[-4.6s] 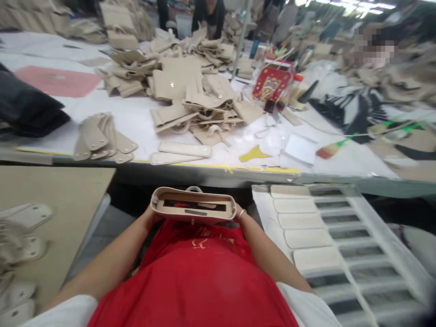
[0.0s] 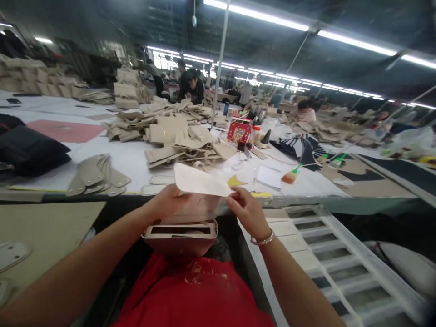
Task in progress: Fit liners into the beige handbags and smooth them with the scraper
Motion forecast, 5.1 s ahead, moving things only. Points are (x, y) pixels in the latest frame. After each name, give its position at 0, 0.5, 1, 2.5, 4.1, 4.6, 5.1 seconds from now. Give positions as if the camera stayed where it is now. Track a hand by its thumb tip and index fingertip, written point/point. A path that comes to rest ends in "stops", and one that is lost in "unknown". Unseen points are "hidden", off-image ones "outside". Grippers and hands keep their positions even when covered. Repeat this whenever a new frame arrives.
beige handbag with handle: (181, 238) (181, 238) (171, 234) (180, 226) (181, 225) (186, 224) (180, 228)
cream liner with oblong base: (200, 189) (179, 200) (172, 217) (182, 226) (184, 226) (185, 226) (180, 231)
left hand: (197, 195)/(204, 186) (165, 207)/(174, 197) (138, 207)/(142, 201) (193, 245)/(203, 229) (193, 234)/(203, 230) (189, 237)/(195, 227) (148, 225)/(142, 236)
right hand: (228, 198)/(224, 188) (199, 214)/(197, 186) (190, 232)/(184, 206) (216, 229)/(209, 224) unknown

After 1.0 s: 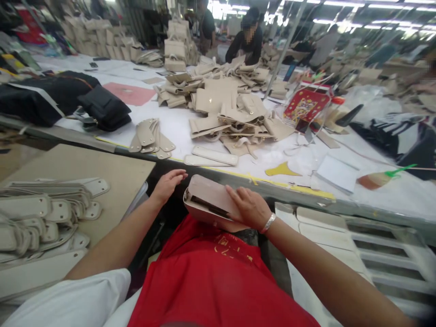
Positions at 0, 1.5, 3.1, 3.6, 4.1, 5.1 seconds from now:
beige handbag with handle: (213, 211) (219, 204) (221, 202) (226, 204) (217, 206) (220, 206)
cream liner with oblong base: (214, 194) (222, 205) (223, 205) (225, 206) (217, 208) (220, 207)
left hand: (184, 176)/(187, 171) (231, 226)/(243, 214) (232, 216)/(242, 214) (228, 219)/(235, 210) (190, 194)/(184, 202) (189, 189)/(185, 198)
right hand: (230, 214)/(228, 186) (258, 218)/(248, 210) unknown

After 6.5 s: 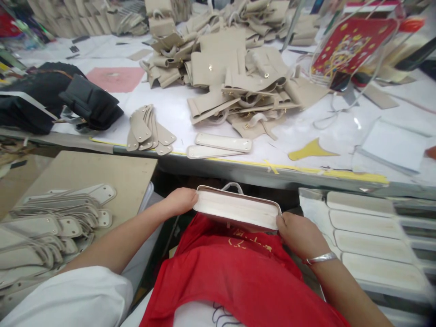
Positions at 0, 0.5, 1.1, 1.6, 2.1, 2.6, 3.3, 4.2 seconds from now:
beige handbag with handle: (236, 210) (238, 210) (237, 212) (239, 211) (230, 208) (229, 208) (215, 212) (227, 210)
cream liner with oblong base: (236, 210) (238, 209) (237, 210) (239, 210) (230, 209) (229, 209) (215, 213) (227, 210)
left hand: (197, 194)/(193, 202) (198, 194)/(193, 203) (196, 193)/(191, 203) (201, 197)/(190, 202) (264, 236)/(269, 225) (264, 238)/(268, 228) (254, 241)/(261, 231) (266, 244)/(270, 226)

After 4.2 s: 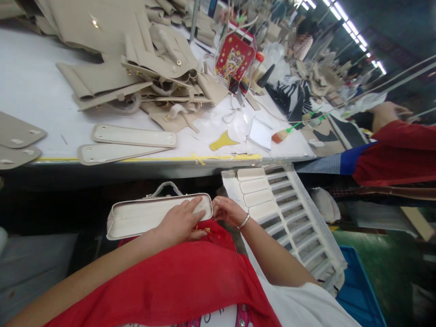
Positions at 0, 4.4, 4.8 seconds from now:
beige handbag with handle: (160, 216) (168, 217) (172, 222)
cream liner with oblong base: (160, 217) (168, 213) (172, 217)
right hand: (212, 202)/(213, 208) (207, 209)/(213, 210) (200, 201)/(196, 192)

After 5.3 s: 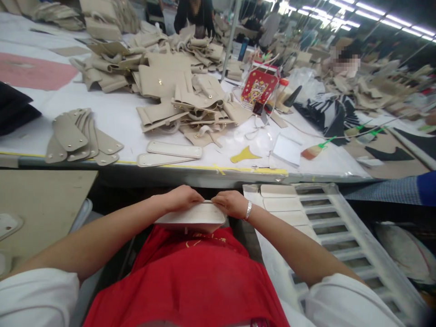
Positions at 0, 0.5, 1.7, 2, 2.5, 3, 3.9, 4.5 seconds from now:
beige handbag with handle: (191, 216) (188, 213) (185, 211) (188, 212) (184, 207) stops
cream liner with oblong base: (191, 214) (188, 213) (185, 210) (188, 212) (184, 209) stops
left hand: (199, 202)/(203, 206) (194, 204)/(202, 204) (155, 203)/(164, 201) (164, 209)/(170, 199) (191, 224)/(195, 219) (192, 227)/(195, 222) (191, 228)/(192, 227) (193, 224)/(193, 224)
right hand: (214, 204)/(212, 205) (207, 202)/(211, 201) (186, 186)/(187, 185) (227, 162)/(227, 165) (211, 222)/(210, 216) (217, 226)/(212, 225) (216, 228)/(212, 228) (212, 226)/(211, 226)

